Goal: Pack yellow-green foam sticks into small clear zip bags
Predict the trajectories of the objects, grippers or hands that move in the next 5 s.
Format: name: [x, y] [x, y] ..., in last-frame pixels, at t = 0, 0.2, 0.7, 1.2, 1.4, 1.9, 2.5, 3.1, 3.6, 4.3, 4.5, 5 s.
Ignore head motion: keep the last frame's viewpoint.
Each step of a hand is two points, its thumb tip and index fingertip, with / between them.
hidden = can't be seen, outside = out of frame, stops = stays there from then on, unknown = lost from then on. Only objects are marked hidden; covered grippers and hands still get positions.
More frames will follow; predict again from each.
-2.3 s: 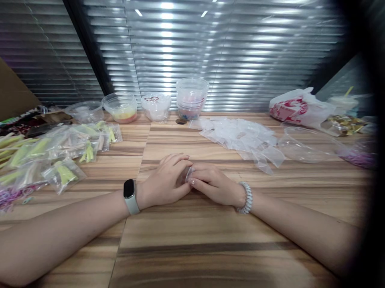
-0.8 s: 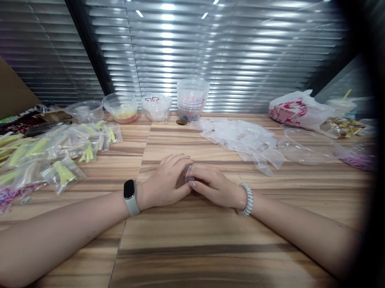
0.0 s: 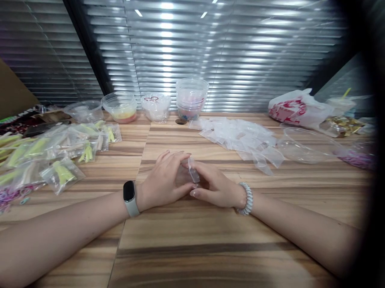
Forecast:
left hand: [193, 185]/[191, 159] [192, 183]/[192, 159] [187, 176]/[193, 163] [189, 178]/[193, 163] [192, 183]/[193, 161] [193, 184]/[194, 160] [189, 177]/[191, 171] [190, 180]/[190, 169] [191, 180]/[187, 173] [192, 180]/[189, 169] [192, 181]/[190, 168] [190, 180]/[192, 165]
right hand: [191, 194]/[184, 172] [190, 195]/[186, 175] [188, 194]/[185, 178] [189, 191]/[183, 170] [189, 189]/[183, 169] [192, 185]/[183, 172] [189, 191]/[184, 180] [188, 192]/[185, 183] [189, 193]/[185, 183] [189, 193]/[188, 185] stops

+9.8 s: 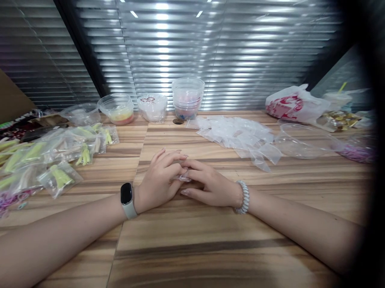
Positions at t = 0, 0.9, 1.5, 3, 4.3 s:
left hand: [178, 176]/[185, 175] [190, 183]/[188, 170] [189, 181]/[189, 168] [189, 185]/[190, 169] [194, 193]/[192, 161]
right hand: [185, 193]/[174, 177] [186, 192]/[184, 186] [188, 184]/[180, 183] [192, 185]/[188, 187] [192, 186]/[184, 177]

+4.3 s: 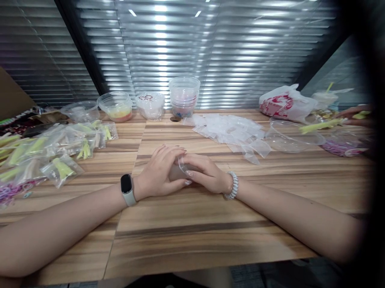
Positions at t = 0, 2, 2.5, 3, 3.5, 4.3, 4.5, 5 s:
small clear zip bag: [179, 170] [177, 164] [176, 164] [178, 163] [172, 155] [169, 157] [167, 158] [162, 153]
bunch of yellow-green foam sticks: hidden hidden hidden hidden [187, 122] [173, 138] [169, 143] [163, 150]
left hand: [188, 182]/[187, 154] [180, 169]/[183, 153] [179, 169]/[182, 153] [181, 169]/[182, 152] [180, 162]/[175, 144] [175, 157]/[175, 142] [172, 154]/[173, 140] [165, 151]/[170, 141]

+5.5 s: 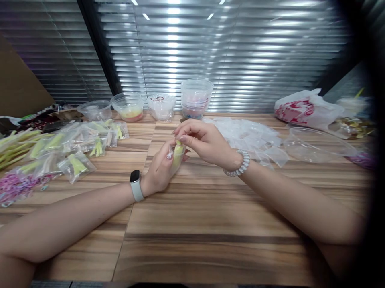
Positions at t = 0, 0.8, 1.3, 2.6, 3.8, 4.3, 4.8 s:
small clear zip bag: [177, 158] [176, 159] [177, 158] [177, 161] [182, 169] [176, 173] [174, 171]
bunch of yellow-green foam sticks: [177, 157] [176, 155] [179, 154] [176, 158] [178, 167] [174, 168] [173, 166]
right hand: [178, 138]/[178, 143] [178, 152]/[171, 140] [179, 148]/[187, 151] [179, 151]/[175, 145] [185, 155]/[184, 160] [181, 163]/[179, 159] [178, 159]/[179, 158]

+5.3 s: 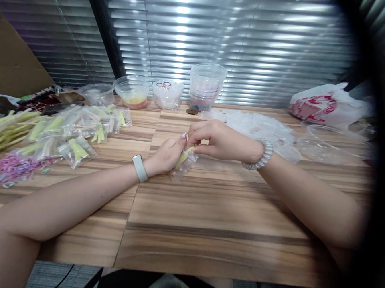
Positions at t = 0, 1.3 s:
small clear zip bag: [185, 162] [176, 149]
bunch of yellow-green foam sticks: [183, 158] [172, 147]
left hand: [188, 134]/[191, 149] [164, 121]/[176, 138]
right hand: [192, 149]/[192, 152] [178, 148]/[178, 127]

